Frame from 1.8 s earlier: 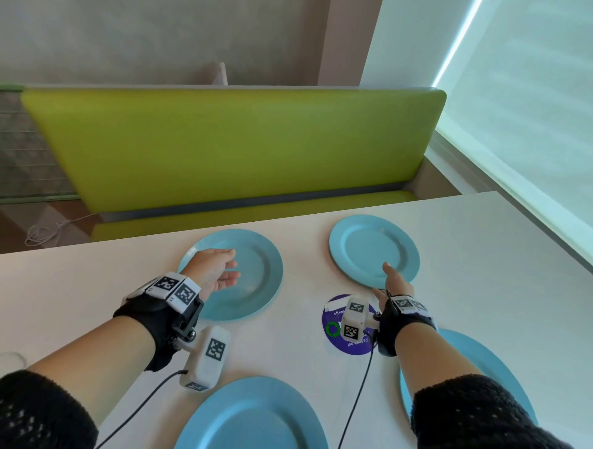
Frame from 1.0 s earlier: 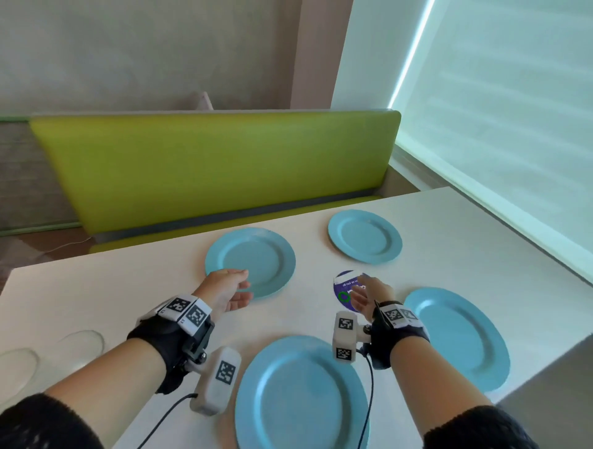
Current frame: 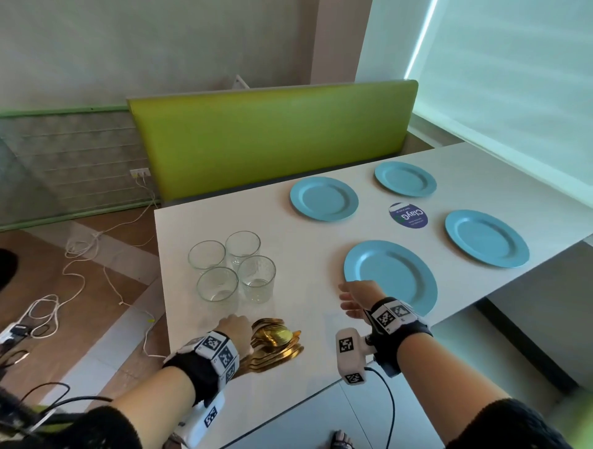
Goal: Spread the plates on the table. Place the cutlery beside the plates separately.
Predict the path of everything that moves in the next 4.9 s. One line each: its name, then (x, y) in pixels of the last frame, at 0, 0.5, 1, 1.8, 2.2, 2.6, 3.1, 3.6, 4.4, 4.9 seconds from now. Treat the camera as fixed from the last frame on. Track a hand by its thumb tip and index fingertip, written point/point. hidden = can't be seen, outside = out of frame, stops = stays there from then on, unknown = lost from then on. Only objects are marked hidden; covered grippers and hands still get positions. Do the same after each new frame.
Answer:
bunch of gold forks and spoons: (257, 335) (256, 337) (272, 304) (389, 241) (403, 220) (390, 214) (386, 220) (383, 220) (444, 200) (440, 186)
gold spoon: hidden hidden hidden hidden (432, 238) (427, 266) (417, 264) (414, 264) (411, 275) (411, 275)
left hand: (251, 344)/(243, 328) (256, 339)/(247, 330) (270, 311)/(265, 313) (392, 256)/(398, 251) (403, 233)/(404, 227) (385, 226)/(388, 221) (380, 232)/(383, 226) (379, 233)/(382, 227) (442, 208)/(443, 203) (435, 196)/(439, 191)
right hand: (340, 289)/(340, 292) (355, 297)/(356, 302) (358, 300)/(358, 303) (390, 240)/(383, 244) (435, 229)/(434, 233) (427, 252)/(430, 257) (419, 252)/(424, 256) (420, 246)/(420, 252) (437, 216)/(443, 214) (498, 213)/(496, 213)

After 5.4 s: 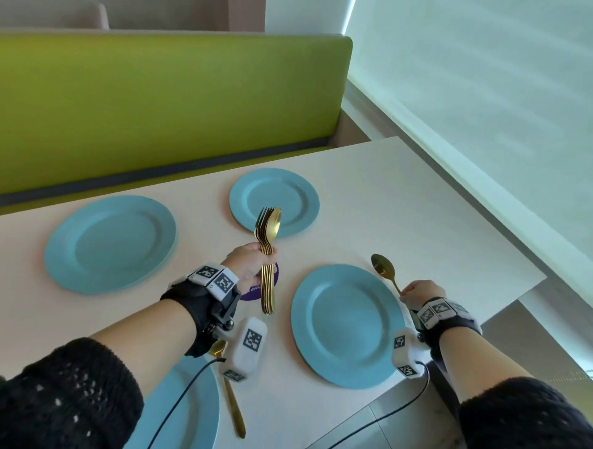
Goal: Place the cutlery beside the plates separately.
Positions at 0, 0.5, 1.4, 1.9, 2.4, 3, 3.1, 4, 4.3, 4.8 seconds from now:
bunch of gold forks and spoons: (268, 255) (287, 255) (276, 264) (224, 285) (202, 258) (196, 220) (198, 217) (206, 216) (204, 218) (202, 219)
gold spoon: (397, 287) (392, 288) (382, 275) (398, 276) stops
gold spoon: hidden hidden hidden (231, 295) (227, 275) (323, 188) (322, 189) (315, 188) (313, 187) (315, 191)
left hand: (275, 260)/(277, 254) (294, 261)/(296, 253) (284, 277)/(287, 266) (235, 301)/(240, 297) (219, 267)/(219, 266) (202, 226)/(204, 222) (203, 223)/(205, 219) (214, 217)/(216, 216) (211, 222)/(214, 218) (213, 226)/(213, 220)
right hand: (404, 292)/(403, 294) (400, 295)/(397, 299) (389, 274)/(385, 268) (244, 285)/(232, 283) (247, 263)/(243, 265) (329, 194)/(332, 197) (328, 196)/(332, 200) (317, 196)/(323, 202) (315, 194)/(324, 200) (238, 197)/(236, 193)

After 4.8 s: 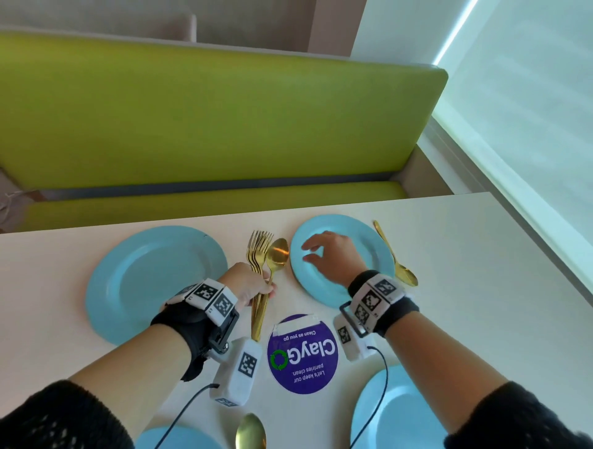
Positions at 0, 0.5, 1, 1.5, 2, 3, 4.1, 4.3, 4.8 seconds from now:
bunch of gold forks and spoons: (260, 278) (236, 291) (168, 269) (166, 275) (171, 274) (200, 279) (179, 266) (179, 266) (187, 273)
gold spoon: (270, 278) (245, 314) (259, 279) (239, 280) (232, 276) stops
gold fork: hidden hidden hidden hidden hidden (215, 296) (277, 269) (281, 263) (285, 265)
left hand: (271, 288)/(273, 282) (251, 315)/(251, 307) (178, 255)/(182, 264) (182, 271)/(182, 280) (185, 272)/(188, 277) (222, 299)/(215, 297) (198, 257)/(193, 270) (198, 258)/(194, 270) (207, 264)/(204, 275)
right hand: (305, 255)/(303, 249) (252, 302)/(248, 299) (260, 278)/(263, 279) (248, 281)/(250, 288) (233, 277)/(242, 283) (221, 286)/(218, 285) (285, 272)/(287, 271) (290, 267)/(297, 259) (289, 268)/(305, 261)

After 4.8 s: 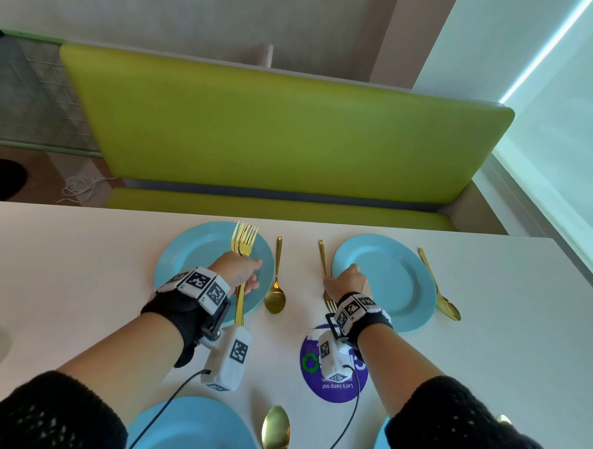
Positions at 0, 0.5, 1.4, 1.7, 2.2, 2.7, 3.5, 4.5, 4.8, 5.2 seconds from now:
bunch of gold forks and spoons: (242, 265) (221, 282) (84, 290) (52, 262) (53, 253) (66, 252) (68, 257) (103, 301) hidden hidden
gold fork: hidden hidden (139, 329) (142, 307) (140, 292) (153, 270) (158, 263) stops
gold fork: hidden hidden hidden hidden hidden hidden hidden hidden (139, 364) outside
gold fork: hidden hidden hidden hidden hidden hidden hidden hidden (135, 351) (160, 400)
left hand: (259, 261)/(256, 270) (219, 295)/(224, 296) (111, 299)/(99, 310) (66, 268)/(62, 272) (73, 258)/(65, 262) (87, 255)/(81, 259) (90, 258)/(82, 261) (104, 304)/(114, 302) (141, 340)/(152, 344) (171, 390)/(167, 407)
right hand: (330, 279)/(345, 275) (283, 291)/(290, 286) (142, 328)/(147, 322) (133, 307)/(152, 310) (137, 294)/(155, 291) (150, 271)/(173, 267) (154, 261)/(165, 258) (94, 311)/(100, 312) (147, 360)/(136, 374) outside

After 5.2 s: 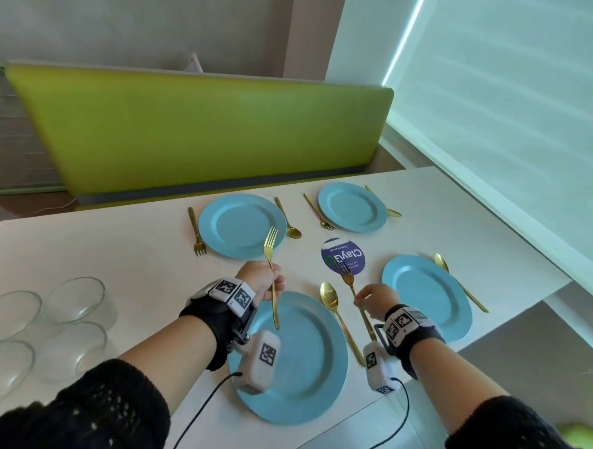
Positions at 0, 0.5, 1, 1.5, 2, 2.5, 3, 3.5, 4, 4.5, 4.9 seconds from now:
gold fork: (357, 298) (379, 312) (382, 307) (386, 304) (388, 312) stops
gold fork: (272, 276) (289, 293) (297, 301) (291, 316) (268, 345) (227, 394) (219, 382) (233, 369) (230, 359) stops
left hand: (273, 273)/(281, 272) (294, 291)/(302, 291) (304, 299)/(313, 299) (301, 307)/(308, 315) (271, 341)/(284, 348) (164, 396)/(165, 392) (124, 404)/(130, 404) (119, 411)/(123, 422) outside outside outside
right hand: (353, 301)/(354, 302) (381, 316)/(382, 315) (384, 312)/(394, 308) (378, 306)/(388, 301) (269, 354)/(271, 364) (213, 410)/(219, 411) (207, 398)/(226, 390) (227, 387)/(250, 376) (201, 399)/(227, 384) (202, 429)/(228, 414) (208, 437)/(231, 424)

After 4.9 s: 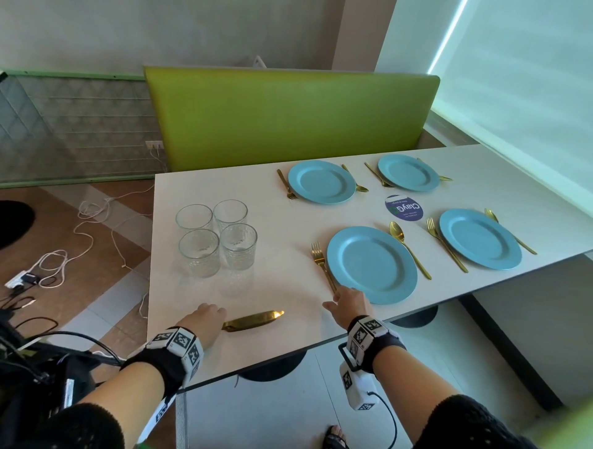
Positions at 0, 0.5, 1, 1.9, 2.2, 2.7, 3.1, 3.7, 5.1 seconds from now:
bunch of gold knives: (232, 325) (229, 324) (263, 292) (270, 282) (251, 275) (248, 275) (246, 271) (252, 270) (254, 272)
gold knife: hidden hidden hidden (287, 280) (320, 280) (323, 278) (317, 278) (321, 281) (319, 273)
left hand: (210, 317)/(219, 313) (207, 324)/(222, 317) (263, 296)/(268, 301) (276, 281)/(275, 282) (256, 274)/(258, 271) (254, 271)/(255, 272) (251, 270)/(254, 271) (257, 267)/(261, 268) (259, 270)/(262, 269)
right hand: (325, 300)/(337, 298) (321, 304)/(333, 302) (309, 298)/(317, 301) (282, 282)/(281, 291) (317, 281)/(312, 287) (330, 287)/(328, 287) (331, 283)/(325, 283) (330, 289)/(329, 288) (325, 276)/(325, 277)

